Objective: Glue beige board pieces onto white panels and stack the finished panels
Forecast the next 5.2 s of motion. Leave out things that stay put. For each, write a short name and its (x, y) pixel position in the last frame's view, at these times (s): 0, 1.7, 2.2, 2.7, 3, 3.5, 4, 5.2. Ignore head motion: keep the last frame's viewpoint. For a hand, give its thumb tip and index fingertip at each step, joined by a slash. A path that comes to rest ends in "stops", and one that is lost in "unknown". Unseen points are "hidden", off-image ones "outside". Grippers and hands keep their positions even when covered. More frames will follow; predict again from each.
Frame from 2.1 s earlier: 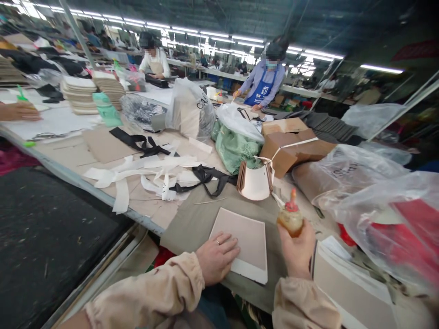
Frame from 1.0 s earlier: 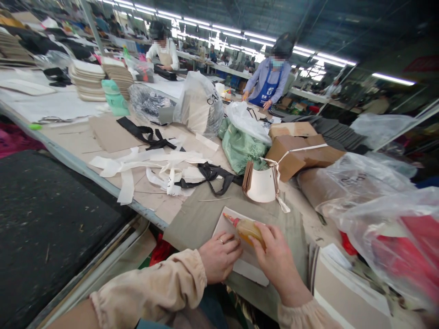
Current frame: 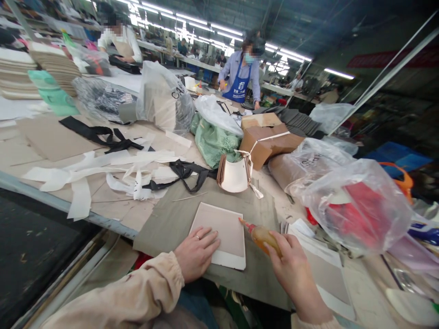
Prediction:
amber glue bottle with red nozzle: (263, 238) hidden (269, 212) stops
short white fabric strip: hidden hidden hidden (155, 155) (190, 229) (218, 252) (223, 216) (224, 215)
left hand: (211, 254)/(221, 242) (190, 217)/(194, 214) (146, 163)/(140, 164) (137, 154)/(136, 154) (168, 234)/(173, 236) (202, 249)/(198, 240) (203, 213)/(207, 196) (199, 218)/(195, 198)

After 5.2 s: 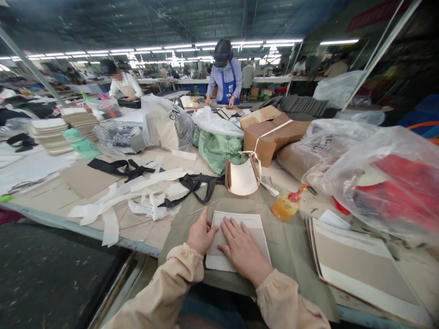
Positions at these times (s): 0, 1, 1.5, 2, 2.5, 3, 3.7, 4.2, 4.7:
white panel with glued beige board: (237, 242) (234, 241) (250, 252) (262, 263) (260, 266) (266, 281) (335, 283) (356, 262) (357, 258)
short white fabric strip: (238, 220) (237, 219) (249, 224) (261, 232) (258, 237) (261, 247) (334, 244) (351, 236) hidden
left hand: (215, 228)/(207, 208) (219, 218)/(214, 215) (227, 222)/(222, 220) (232, 230)/(225, 228) (235, 231)/(236, 229) (241, 239)/(239, 235) (252, 249)/(242, 233) (235, 249)/(234, 243) (233, 249)/(235, 246)
right hand: (219, 245)/(221, 223) (236, 238)/(236, 219) (278, 228)/(268, 221) (295, 238)/(282, 240) (294, 242)/(282, 236) (295, 242)/(294, 257) (376, 260)/(362, 250) (387, 247)/(386, 250) (323, 251)/(324, 235)

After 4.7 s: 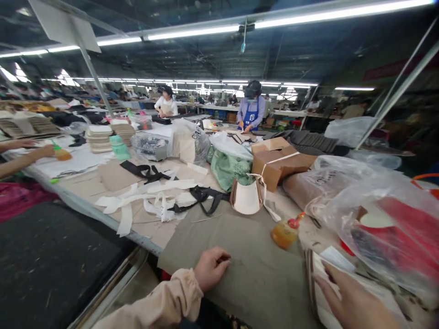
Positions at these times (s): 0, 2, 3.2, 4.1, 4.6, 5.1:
white panel with glued beige board: (353, 297) hidden hidden (366, 316) stops
beige board piece: hidden hidden hidden hidden (240, 308) (212, 256)

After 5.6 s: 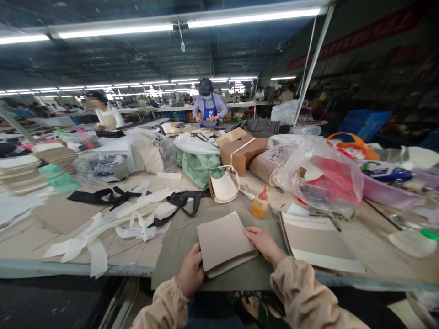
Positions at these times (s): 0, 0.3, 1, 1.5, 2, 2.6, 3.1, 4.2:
left hand: (205, 262)/(218, 257) (204, 256)/(209, 246) (202, 248)/(208, 246) (208, 249)/(205, 249) (204, 244)/(203, 248) (203, 248)/(201, 236) (203, 246)/(202, 229) (205, 242)/(205, 228)
right hand: (243, 229)/(241, 234) (243, 227)/(241, 229) (245, 227)/(245, 230) (243, 227)/(247, 231) (248, 240)/(252, 244) (246, 238)/(247, 237) (246, 234)/(247, 233) (248, 231)/(248, 232)

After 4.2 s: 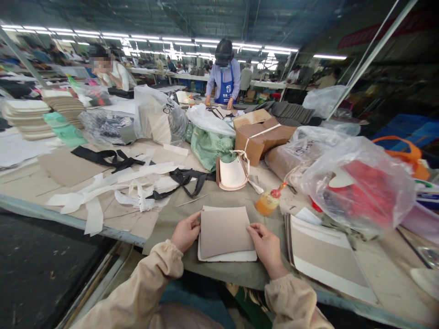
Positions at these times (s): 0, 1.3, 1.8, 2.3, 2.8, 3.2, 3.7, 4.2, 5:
left hand: (201, 227)/(204, 212) (203, 256)/(207, 228) (201, 249)/(205, 230) (202, 253)/(203, 230) (204, 263)/(205, 230) (202, 254)/(205, 231) stops

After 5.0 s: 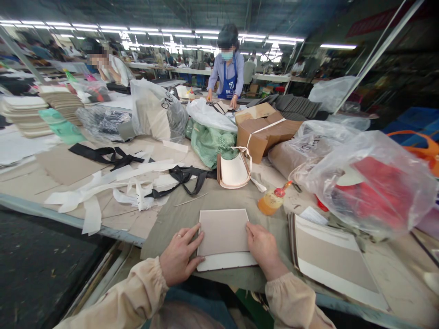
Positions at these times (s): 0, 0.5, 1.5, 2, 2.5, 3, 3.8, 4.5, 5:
beige board piece: (224, 232) (222, 233) (228, 232) (230, 232) (227, 242) (235, 240) (238, 236) (230, 240) (230, 233)
white panel: (225, 239) (224, 240) (228, 241) (231, 239) (227, 249) (234, 245) (237, 240) (229, 247) (230, 241)
left hand: (200, 257)/(204, 235) (200, 263)/(204, 235) (211, 230)/(211, 224) (215, 227)/(220, 222) (218, 236)/(216, 231) (217, 212)/(218, 216) (221, 213)/(221, 210) (218, 214)/(214, 214) (212, 252)/(199, 210)
right hand: (249, 229)/(245, 228) (248, 230)/(245, 227) (250, 226)/(251, 221) (253, 229)/(246, 224) (253, 231)/(245, 223) (262, 227)/(258, 226) (265, 222)/(261, 220) (250, 221)/(248, 219) (249, 223)/(248, 218)

